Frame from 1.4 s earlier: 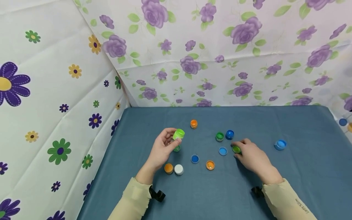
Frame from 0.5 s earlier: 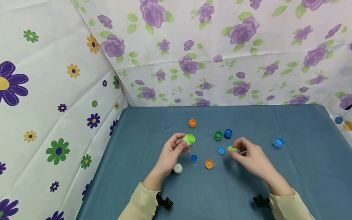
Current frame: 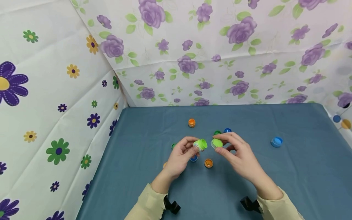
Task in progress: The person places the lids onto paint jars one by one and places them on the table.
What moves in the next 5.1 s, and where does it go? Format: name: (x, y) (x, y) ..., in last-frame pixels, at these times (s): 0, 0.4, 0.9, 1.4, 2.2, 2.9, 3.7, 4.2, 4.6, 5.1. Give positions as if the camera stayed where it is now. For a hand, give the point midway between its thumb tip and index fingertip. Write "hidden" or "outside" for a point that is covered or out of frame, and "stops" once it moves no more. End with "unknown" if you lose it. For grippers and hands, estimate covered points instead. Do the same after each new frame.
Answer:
light green paint jar: (200, 145) (201, 146) (203, 149) (208, 155) (205, 153) (206, 152) (208, 150) (209, 148) (205, 150) (189, 156)
light green jar lid: (217, 143) (211, 146) (208, 149) (214, 154) (211, 152) (212, 152) (213, 150) (213, 146) (209, 147) (190, 154)
left hand: (197, 143) (197, 144) (200, 147) (205, 153) (203, 152) (204, 149) (205, 149) (207, 149) (205, 149) (190, 155)
right hand: (211, 142) (207, 145) (205, 148) (213, 152) (208, 153) (208, 151) (207, 148) (207, 146) (203, 146) (218, 141)

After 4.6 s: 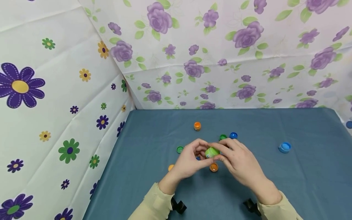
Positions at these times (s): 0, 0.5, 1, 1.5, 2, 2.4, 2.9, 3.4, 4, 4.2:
light green paint jar: (211, 153) (194, 159) (185, 163) (193, 171) stops
light green jar lid: (214, 150) (195, 157) (185, 160) (193, 169) stops
left hand: (210, 152) (195, 158) (187, 161) (194, 170) (194, 171) (193, 172) (192, 170) (187, 154) (189, 127) (190, 125)
right hand: (209, 150) (223, 145) (232, 152) (233, 161) (232, 163) (231, 164) (231, 162) (232, 159) stops

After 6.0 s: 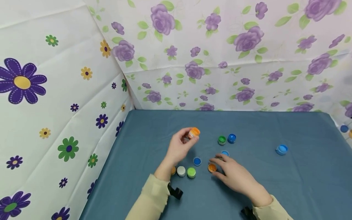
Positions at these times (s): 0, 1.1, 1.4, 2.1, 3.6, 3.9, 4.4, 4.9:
orange paint jar: (194, 133) (202, 147) (205, 149) (206, 150) (205, 150) (206, 154) (204, 149) (204, 150)
orange jar lid: (212, 167) (221, 145) (217, 146) (211, 151) (210, 151) (212, 153) (209, 150) (209, 150)
left hand: (194, 132) (200, 147) (204, 149) (204, 150) (204, 150) (206, 155) (203, 149) (203, 150)
right hand: (208, 166) (215, 143) (215, 148) (207, 148) (208, 150) (209, 155) (209, 146) (205, 150)

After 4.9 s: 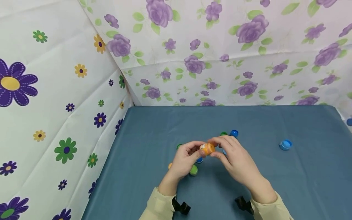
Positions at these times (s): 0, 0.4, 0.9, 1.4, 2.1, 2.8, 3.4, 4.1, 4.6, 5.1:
orange paint jar: (206, 149) (206, 149) (206, 149) (198, 148) (156, 162) (161, 167) stops
orange jar lid: (211, 148) (211, 147) (210, 147) (199, 146) (157, 160) (161, 165) stops
left hand: (204, 147) (205, 149) (205, 149) (199, 147) (159, 160) (163, 166) (164, 165) (164, 158) (172, 150) (181, 148)
right hand: (207, 148) (206, 147) (206, 147) (208, 146) (224, 152) (225, 155) (227, 156) (233, 157) (245, 154) (274, 147)

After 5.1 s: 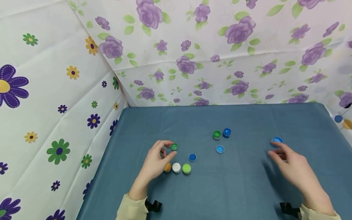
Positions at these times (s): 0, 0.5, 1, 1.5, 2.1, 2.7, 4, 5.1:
light blue paint jar: (277, 141) (277, 141) (277, 141) (276, 142) (271, 149) (266, 149) (248, 145) (238, 148)
light blue jar lid: (220, 149) (220, 149) (220, 149) (219, 149) (221, 149) (221, 151) (214, 138) (223, 140)
left hand: (174, 148) (183, 149) (208, 149) (220, 149) (221, 148) (219, 150) (212, 135) (223, 138)
right hand: (265, 144) (283, 139) (271, 138) (271, 141) (262, 148) (257, 147) (243, 144) (234, 147)

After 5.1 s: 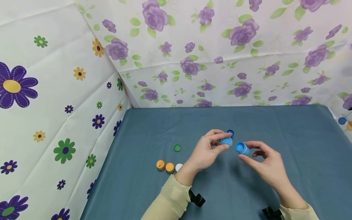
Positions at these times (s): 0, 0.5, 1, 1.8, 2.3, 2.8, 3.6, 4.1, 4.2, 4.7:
light blue paint jar: (243, 149) (241, 150) (239, 150) (240, 148) (238, 150) (238, 150) (236, 150) stops
light blue jar lid: (227, 141) (234, 144) (233, 148) (234, 144) (233, 147) (233, 146) (230, 147) stops
left hand: (227, 139) (231, 142) (233, 146) (233, 143) (233, 142) (234, 143) (229, 139) (229, 139) (229, 138) (227, 137)
right hand: (237, 148) (234, 149) (234, 150) (234, 149) (234, 151) (232, 150) (231, 151) (230, 151) stops

